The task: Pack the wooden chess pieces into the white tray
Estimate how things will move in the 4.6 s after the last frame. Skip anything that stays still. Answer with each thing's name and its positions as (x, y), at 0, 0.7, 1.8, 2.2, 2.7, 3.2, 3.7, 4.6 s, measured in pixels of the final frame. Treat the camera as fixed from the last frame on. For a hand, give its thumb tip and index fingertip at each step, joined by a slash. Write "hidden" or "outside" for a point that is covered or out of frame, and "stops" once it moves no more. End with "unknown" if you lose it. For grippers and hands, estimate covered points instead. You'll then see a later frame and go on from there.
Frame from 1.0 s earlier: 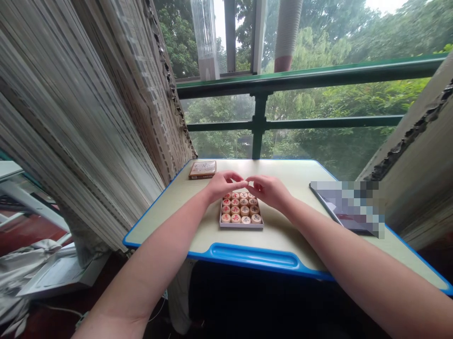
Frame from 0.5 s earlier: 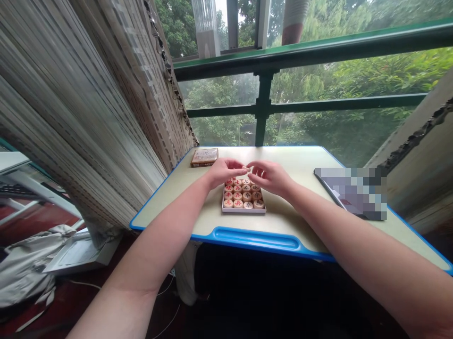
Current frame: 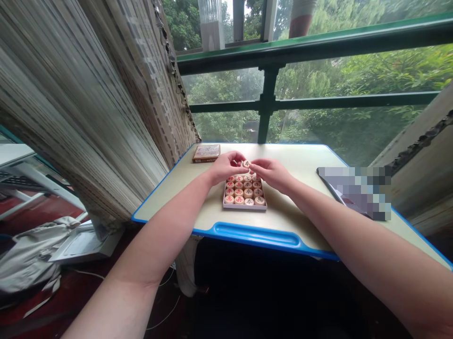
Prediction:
round wooden chess piece: (246, 164) (264, 163) (250, 179) (251, 179) (252, 183) (251, 184) (251, 184) hidden
white tray of chess pieces: (244, 192) (244, 192) (246, 178) stops
left hand: (249, 172)/(246, 163) (234, 171)/(230, 171) (236, 167)/(230, 167) (235, 165)/(229, 167) (235, 166)/(229, 167) (235, 165)/(230, 168) (240, 170)/(236, 162) (236, 195)/(236, 157)
right hand: (248, 165)/(247, 169) (261, 163)/(264, 164) (253, 174)/(254, 175) (254, 180)/(250, 176) (250, 187)/(252, 182) (253, 172)/(251, 172) (261, 165)/(260, 159) (259, 179)/(258, 159)

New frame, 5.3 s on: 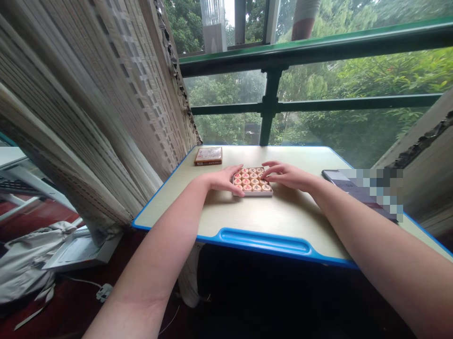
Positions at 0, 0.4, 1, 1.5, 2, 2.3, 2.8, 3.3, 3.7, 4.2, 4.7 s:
right hand: (265, 178)/(261, 179) (264, 179)/(259, 179) (266, 184)/(258, 171) (268, 192)/(259, 167) (267, 194)/(260, 163) (266, 195)/(261, 162) (264, 194)/(262, 160) (261, 169)/(263, 153) (266, 159)/(263, 151) (276, 152)/(270, 147) (274, 155)/(269, 153)

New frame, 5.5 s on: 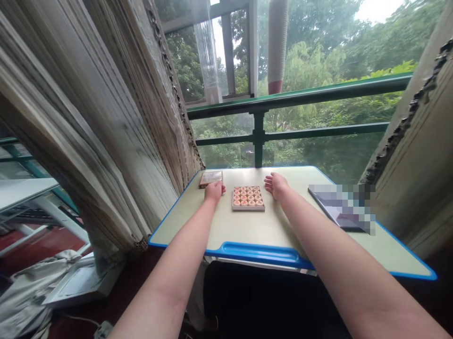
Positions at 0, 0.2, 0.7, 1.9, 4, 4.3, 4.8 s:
brown printed box lid: (211, 178) (211, 178) (211, 178) (210, 179) (208, 178) (210, 175) (220, 174)
left hand: (221, 181)/(224, 186) (197, 176)/(204, 176) unknown
right hand: (270, 173)/(266, 175) (254, 167)/(249, 167) unknown

